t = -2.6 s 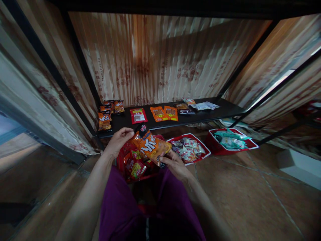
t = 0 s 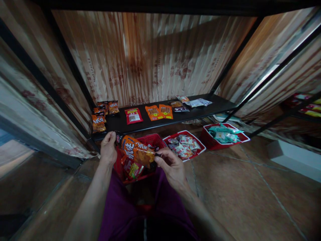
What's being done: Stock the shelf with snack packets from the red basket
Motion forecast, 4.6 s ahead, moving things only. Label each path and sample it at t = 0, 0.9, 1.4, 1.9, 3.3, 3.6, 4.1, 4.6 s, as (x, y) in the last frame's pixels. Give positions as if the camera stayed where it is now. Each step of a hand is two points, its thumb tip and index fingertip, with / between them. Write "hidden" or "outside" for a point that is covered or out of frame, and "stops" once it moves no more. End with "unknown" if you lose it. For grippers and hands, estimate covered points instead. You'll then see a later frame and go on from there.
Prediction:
orange and black snack packet: (137, 151) (141, 154) (142, 146) (136, 148) (142, 160) (142, 160) (135, 149) (134, 149)
left hand: (116, 132)/(116, 135) (125, 133)/(126, 135) (128, 136)/(127, 134) (126, 134)/(130, 132) unknown
right hand: (156, 157)/(156, 156) (160, 152)/(162, 153) (155, 154)/(156, 154) (137, 169)/(133, 169) (144, 137)/(146, 140) (146, 133)/(146, 136) (144, 157)/(143, 153) (141, 161)/(142, 153)

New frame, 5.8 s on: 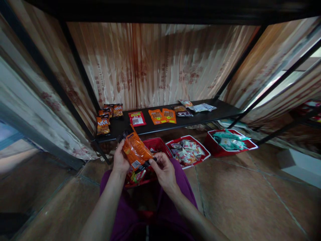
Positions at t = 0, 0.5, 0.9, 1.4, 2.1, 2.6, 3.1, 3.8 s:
orange and black snack packet: (136, 151) (135, 148) (137, 152) (143, 154) (146, 148) (143, 146) (136, 144) (116, 108)
left hand: (125, 141)/(127, 138) (129, 140)/(127, 138) (131, 142)/(129, 138) (135, 146)/(136, 141) (141, 153)/(135, 146) (138, 153)/(134, 150) (132, 151)/(129, 147) (117, 115)/(114, 111)
right hand: (150, 160)/(154, 160) (153, 162)/(142, 149) (137, 171)/(142, 149) (142, 167)/(143, 154) (152, 155)/(150, 148) (144, 156)/(146, 145) (138, 155)/(138, 146) (119, 112)/(119, 109)

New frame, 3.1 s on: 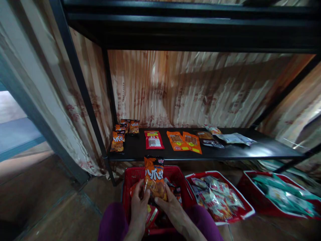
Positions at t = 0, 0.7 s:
orange and black snack packet: (154, 179) (134, 126)
left hand: (149, 189)/(144, 180) (133, 133)/(131, 128)
right hand: (157, 199)/(156, 181) (136, 130)/(136, 127)

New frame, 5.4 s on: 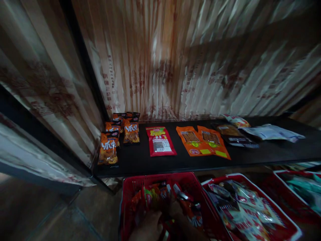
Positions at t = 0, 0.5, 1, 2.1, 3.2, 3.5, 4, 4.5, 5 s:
orange and black snack packet: hidden (159, 205) (180, 228) hidden hidden hidden hidden hidden outside
left hand: (160, 227)/(162, 213) (145, 195)/(143, 186) outside/(167, 221) unknown

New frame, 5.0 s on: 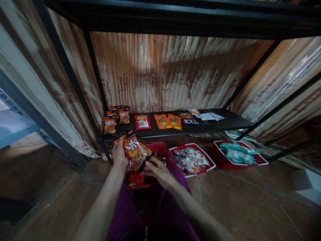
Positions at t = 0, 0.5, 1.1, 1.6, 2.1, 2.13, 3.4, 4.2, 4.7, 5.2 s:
orange and black snack packet: (134, 151) (137, 151) (139, 152) (141, 156) (140, 158) (140, 157) (144, 151) (140, 155) (143, 157) (146, 159)
left hand: (123, 138)/(122, 139) (126, 139)/(128, 140) (127, 140)/(128, 139) (129, 138)/(127, 138) (130, 136)/(127, 137) (129, 136)/(127, 137) (133, 133)/(131, 136) (134, 136)/(133, 137) (134, 139)/(135, 137) (137, 144)/(140, 143)
right hand: (147, 162)/(147, 162) (144, 164)/(145, 164) (145, 164)/(145, 162) (149, 169)/(151, 168) (149, 170)/(151, 169) (149, 170)/(151, 169) (155, 165)/(152, 162) (152, 171)/(144, 169) (156, 143)/(153, 140) (150, 137)/(150, 141)

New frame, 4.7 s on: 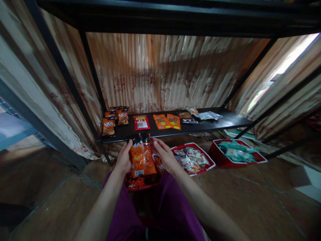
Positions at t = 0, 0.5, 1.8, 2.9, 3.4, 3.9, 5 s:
orange and black snack packet: (142, 158) (145, 160) (141, 151) (142, 154) (141, 154) (144, 153) (145, 147)
left hand: (132, 141)/(133, 138) (136, 146)/(138, 144) (131, 141)/(132, 142) (138, 150)/(137, 144) (139, 150)/(139, 147) (133, 148)/(137, 146) (139, 154)/(136, 151)
right hand: (154, 143)/(152, 140) (148, 137)/(148, 141) (145, 163)/(146, 160) (151, 154)/(149, 151) (152, 157)/(147, 149) (142, 165)/(147, 150) (148, 160)/(147, 150)

